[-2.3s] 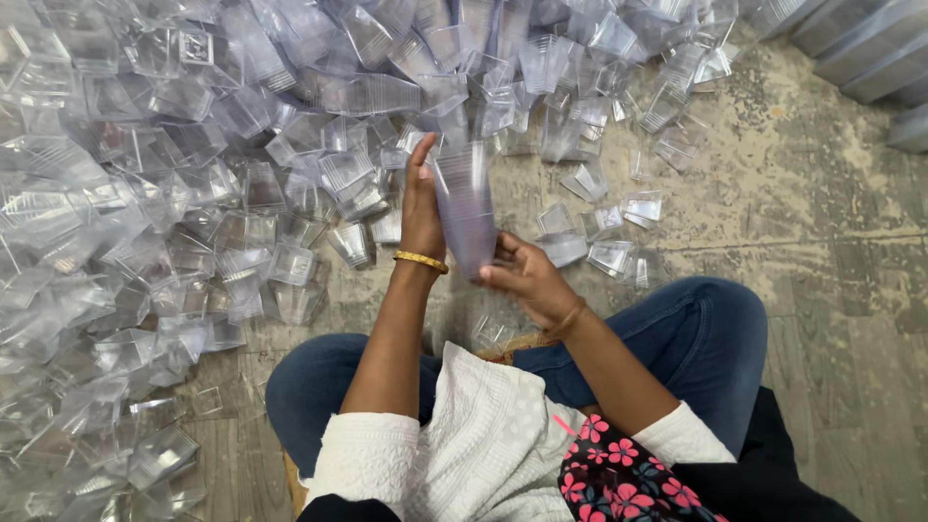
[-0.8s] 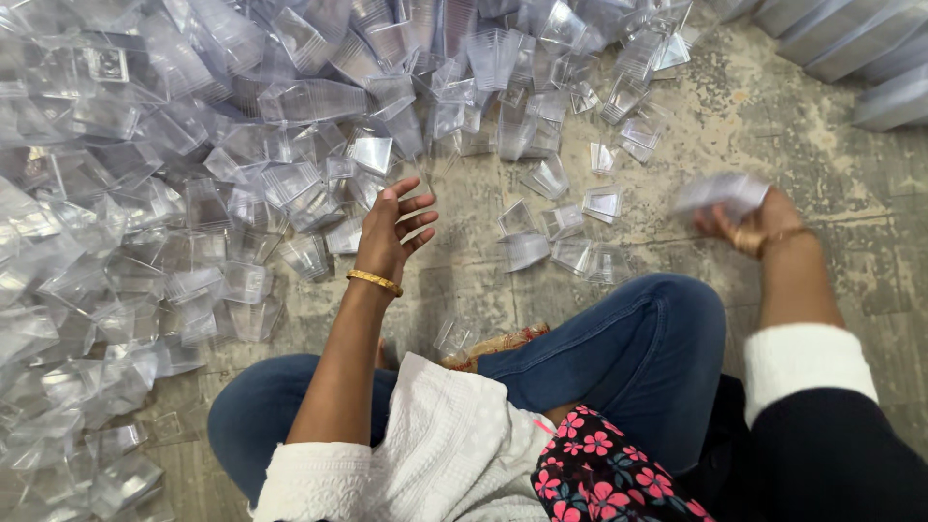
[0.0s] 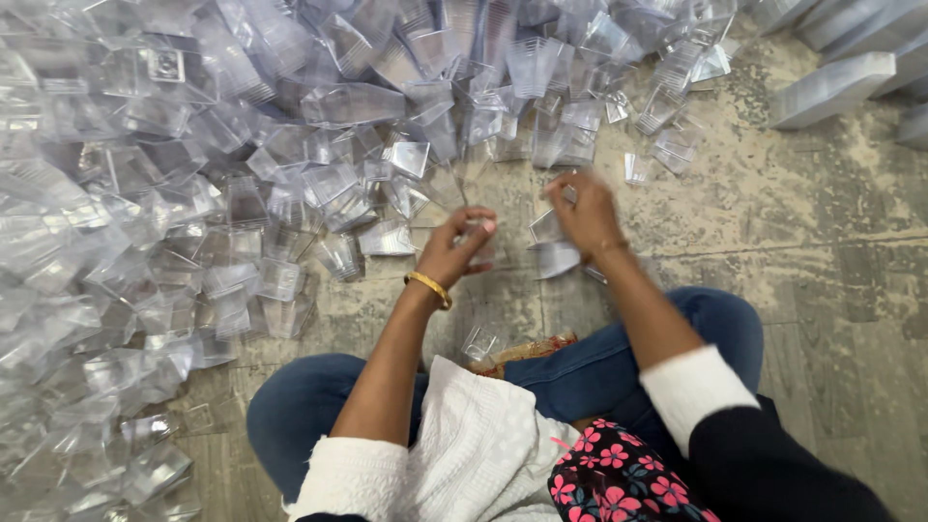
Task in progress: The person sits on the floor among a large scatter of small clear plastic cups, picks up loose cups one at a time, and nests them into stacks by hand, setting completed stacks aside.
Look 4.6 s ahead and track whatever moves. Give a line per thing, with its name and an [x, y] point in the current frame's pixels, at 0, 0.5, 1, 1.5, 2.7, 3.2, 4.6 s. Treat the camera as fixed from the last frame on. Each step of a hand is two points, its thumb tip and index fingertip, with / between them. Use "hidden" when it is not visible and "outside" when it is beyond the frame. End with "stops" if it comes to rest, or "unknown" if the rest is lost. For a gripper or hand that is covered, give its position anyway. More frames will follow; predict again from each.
stack of clear plastic cups: hidden [479, 238] [462, 235] [458, 227] [508, 276] [474, 248] [480, 254]
left hand: [491, 228]/[490, 217] [477, 207]/[483, 204] [464, 202]/[466, 213] [460, 196]/[455, 207] [521, 252]/[528, 216] [479, 207]/[474, 221] [484, 222]/[487, 203]
right hand: [548, 199]/[543, 192] [522, 183]/[510, 184] [530, 218]/[535, 160] [531, 265]/[525, 219] [543, 303]/[532, 241] [523, 235]/[522, 227] [535, 216]/[542, 219]

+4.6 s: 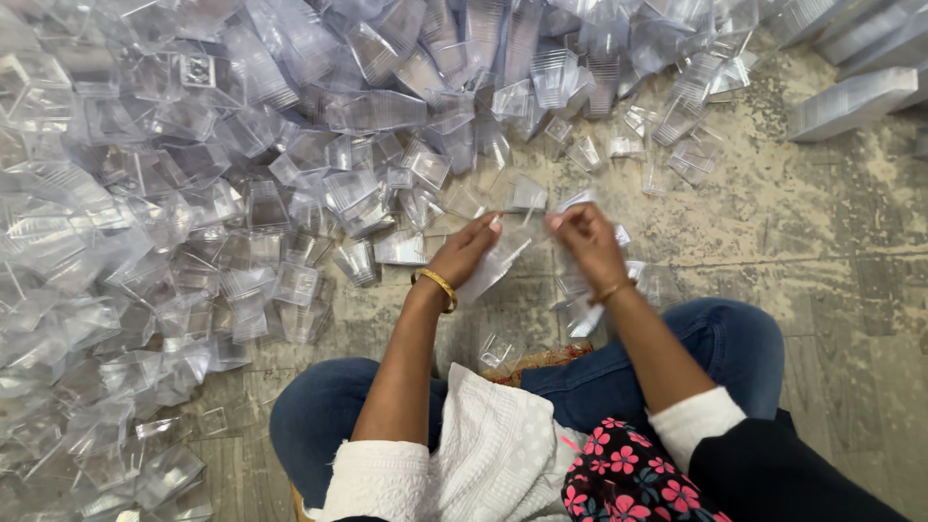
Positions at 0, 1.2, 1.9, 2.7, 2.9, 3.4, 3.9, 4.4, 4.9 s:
stack of clear plastic cups: [493, 261] [481, 256] [493, 253] [487, 227] [469, 236] [532, 277] [793, 186] [826, 52] [826, 52]
left hand: [499, 229]/[500, 210] [477, 215]/[464, 210] [486, 212]/[481, 205] [437, 186]/[452, 164] [421, 188]/[442, 165] [470, 198]/[501, 189] [435, 210]/[468, 211] [435, 224]/[464, 229] [326, 201]/[287, 195]
right hand: [549, 224]/[556, 226] [501, 203]/[494, 197] [526, 191]/[519, 191] [496, 286]/[524, 238] [486, 303]/[509, 243] [546, 274]/[584, 192] [842, 166]/[759, 191] [764, 46]/[755, 58] [535, 124]/[543, 76]

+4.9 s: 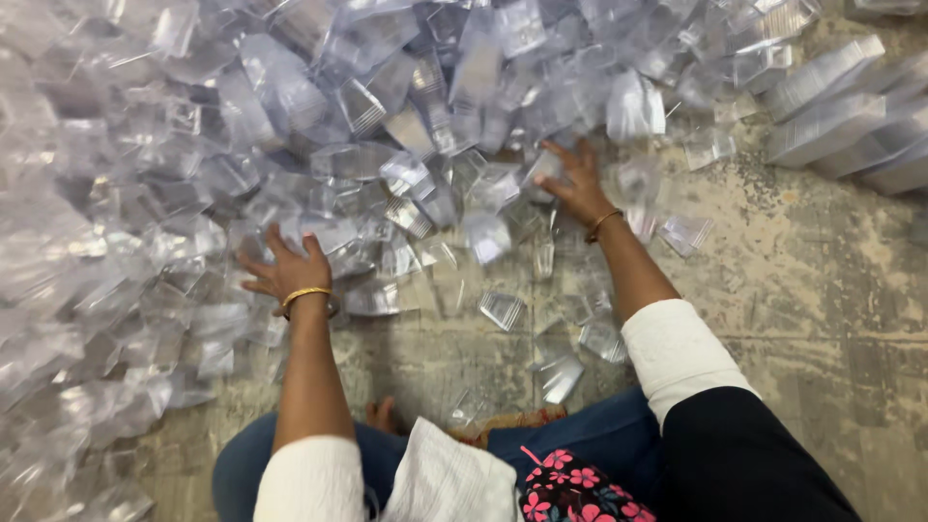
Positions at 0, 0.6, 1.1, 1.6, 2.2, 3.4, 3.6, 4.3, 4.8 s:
stack of clear plastic cups: hidden hidden [537, 313] [531, 308] [556, 323] [440, 311] [457, 315] [471, 383] [433, 304]
left hand: [316, 233]/[279, 224] [434, 235]/[427, 202] [439, 263]/[429, 256] [432, 312]/[435, 282] [464, 299]/[468, 276] [451, 288]/[447, 285] [478, 313]/[469, 287] [484, 341]/[497, 326] [414, 267]/[428, 266]
right hand: [529, 175]/[541, 129] [674, 245]/[685, 260] [571, 306]/[590, 290] [532, 342]/[543, 314] [567, 313]/[560, 298] [545, 302]/[555, 287] [527, 317]/[520, 307] [504, 410]/[501, 326] [515, 287]/[515, 279]

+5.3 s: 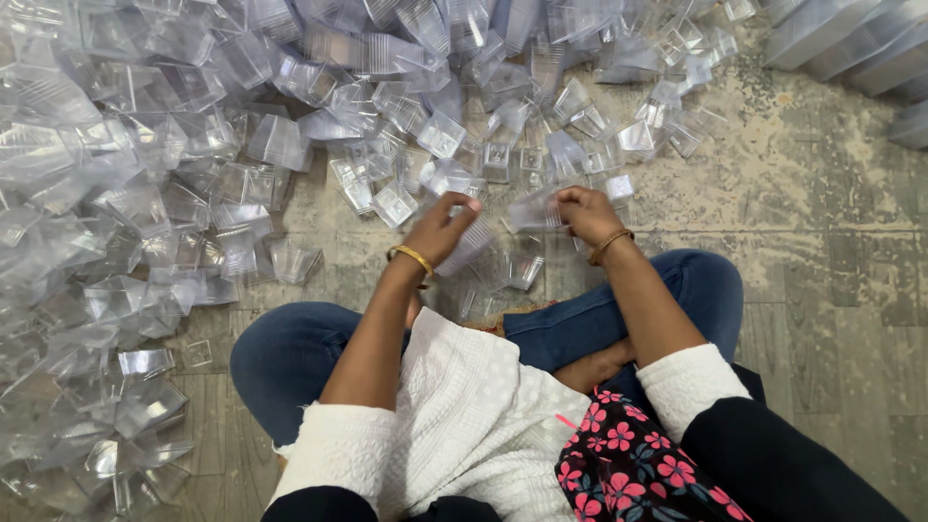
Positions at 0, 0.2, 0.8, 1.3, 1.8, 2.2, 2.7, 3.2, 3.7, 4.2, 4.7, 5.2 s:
stack of clear plastic cups: [463, 244] [487, 259] [453, 227] [484, 268] [459, 238] [464, 239] [469, 240] [461, 209] [446, 191] [461, 205] [692, 190] [735, 153]
left hand: [474, 209]/[470, 203] [495, 223]/[502, 208] [451, 190]/[447, 196] [496, 228]/[505, 215] [455, 192]/[459, 200] [464, 197]/[466, 200] [473, 199]/[476, 191] [430, 169]/[448, 147] [411, 166]/[405, 142] [419, 169]/[456, 151] [446, 250]/[436, 226] [453, 238]/[445, 201]
right hand: [542, 202]/[536, 198] [512, 219]/[504, 215] [587, 142]/[586, 142] [551, 238]/[545, 229] [619, 143]/[616, 139] [611, 129]/[607, 125] [551, 156]/[543, 153] [485, 260]/[469, 240] [461, 260]/[482, 209] [458, 254]/[495, 147] [723, 188]/[666, 192] [764, 162]/[718, 164]

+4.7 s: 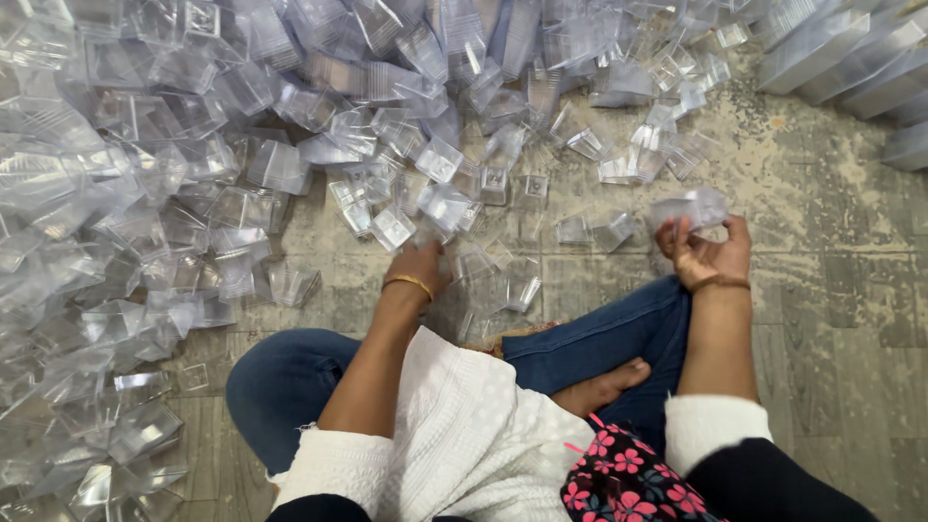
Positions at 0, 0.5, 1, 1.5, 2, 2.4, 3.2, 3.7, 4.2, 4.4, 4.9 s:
stack of clear plastic cups: [689, 212] [731, 173] [767, 146] stops
stack of clear plastic cups: [448, 209] [442, 203] [445, 216] [458, 222] [469, 228] [474, 228] [473, 238] [471, 237] [444, 227] [433, 215] [437, 223]
left hand: [445, 269]/[435, 244] [452, 256]/[443, 220] [432, 206]/[433, 179] [438, 195]/[460, 194] [460, 207]/[470, 199] [478, 220]/[472, 189] [478, 222]/[481, 201] [477, 222]/[479, 198] [451, 201]/[456, 203] [438, 186]/[433, 198] [467, 234]/[439, 200]
right hand: [720, 208]/[663, 211] [760, 182]/[714, 183] [650, 143]/[653, 129] [515, 222]/[509, 189] [492, 246]/[486, 211] [491, 243]/[482, 213] [495, 254]/[486, 216] [495, 251]/[488, 214] [558, 242]/[555, 214] [575, 272]/[572, 247] [535, 272]/[533, 262]

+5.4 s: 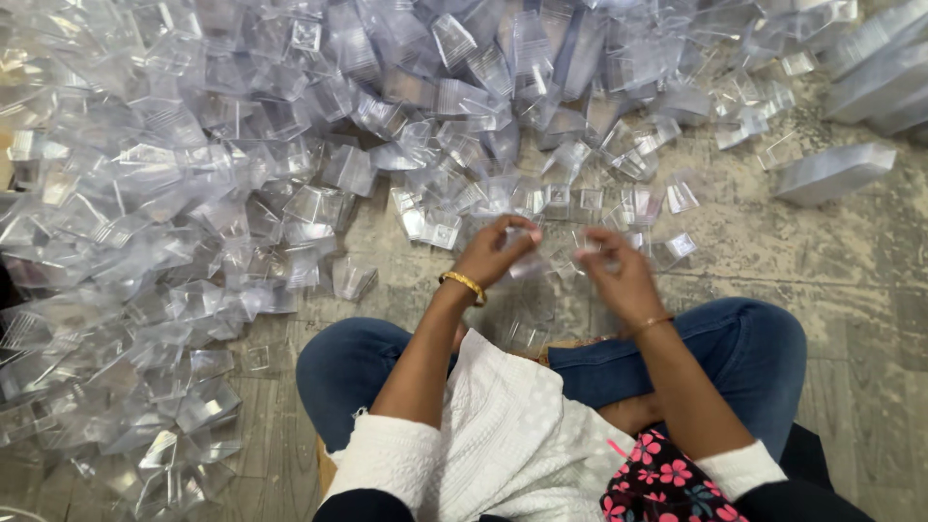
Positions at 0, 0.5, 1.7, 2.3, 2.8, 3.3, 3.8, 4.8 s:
stack of clear plastic cups: [519, 258] [500, 249] [476, 251] [489, 252] [455, 245] [484, 262] [457, 249] [466, 252]
short stack of clear cups: hidden hidden hidden hidden hidden hidden [501, 164] [548, 188]
left hand: [535, 241]/[527, 232] [514, 226]/[505, 228] [486, 218]/[473, 219] [482, 212]/[496, 213] [440, 193]/[444, 201] [498, 221]/[491, 212] [450, 203]/[443, 200] [472, 213]/[462, 203]
right hand: [576, 264]/[588, 238] [623, 267]/[661, 228] [554, 204]/[549, 204] [564, 210]/[556, 210] [576, 151]/[576, 145] [541, 209]/[534, 204] [509, 195]/[502, 178] [561, 190]/[557, 187]

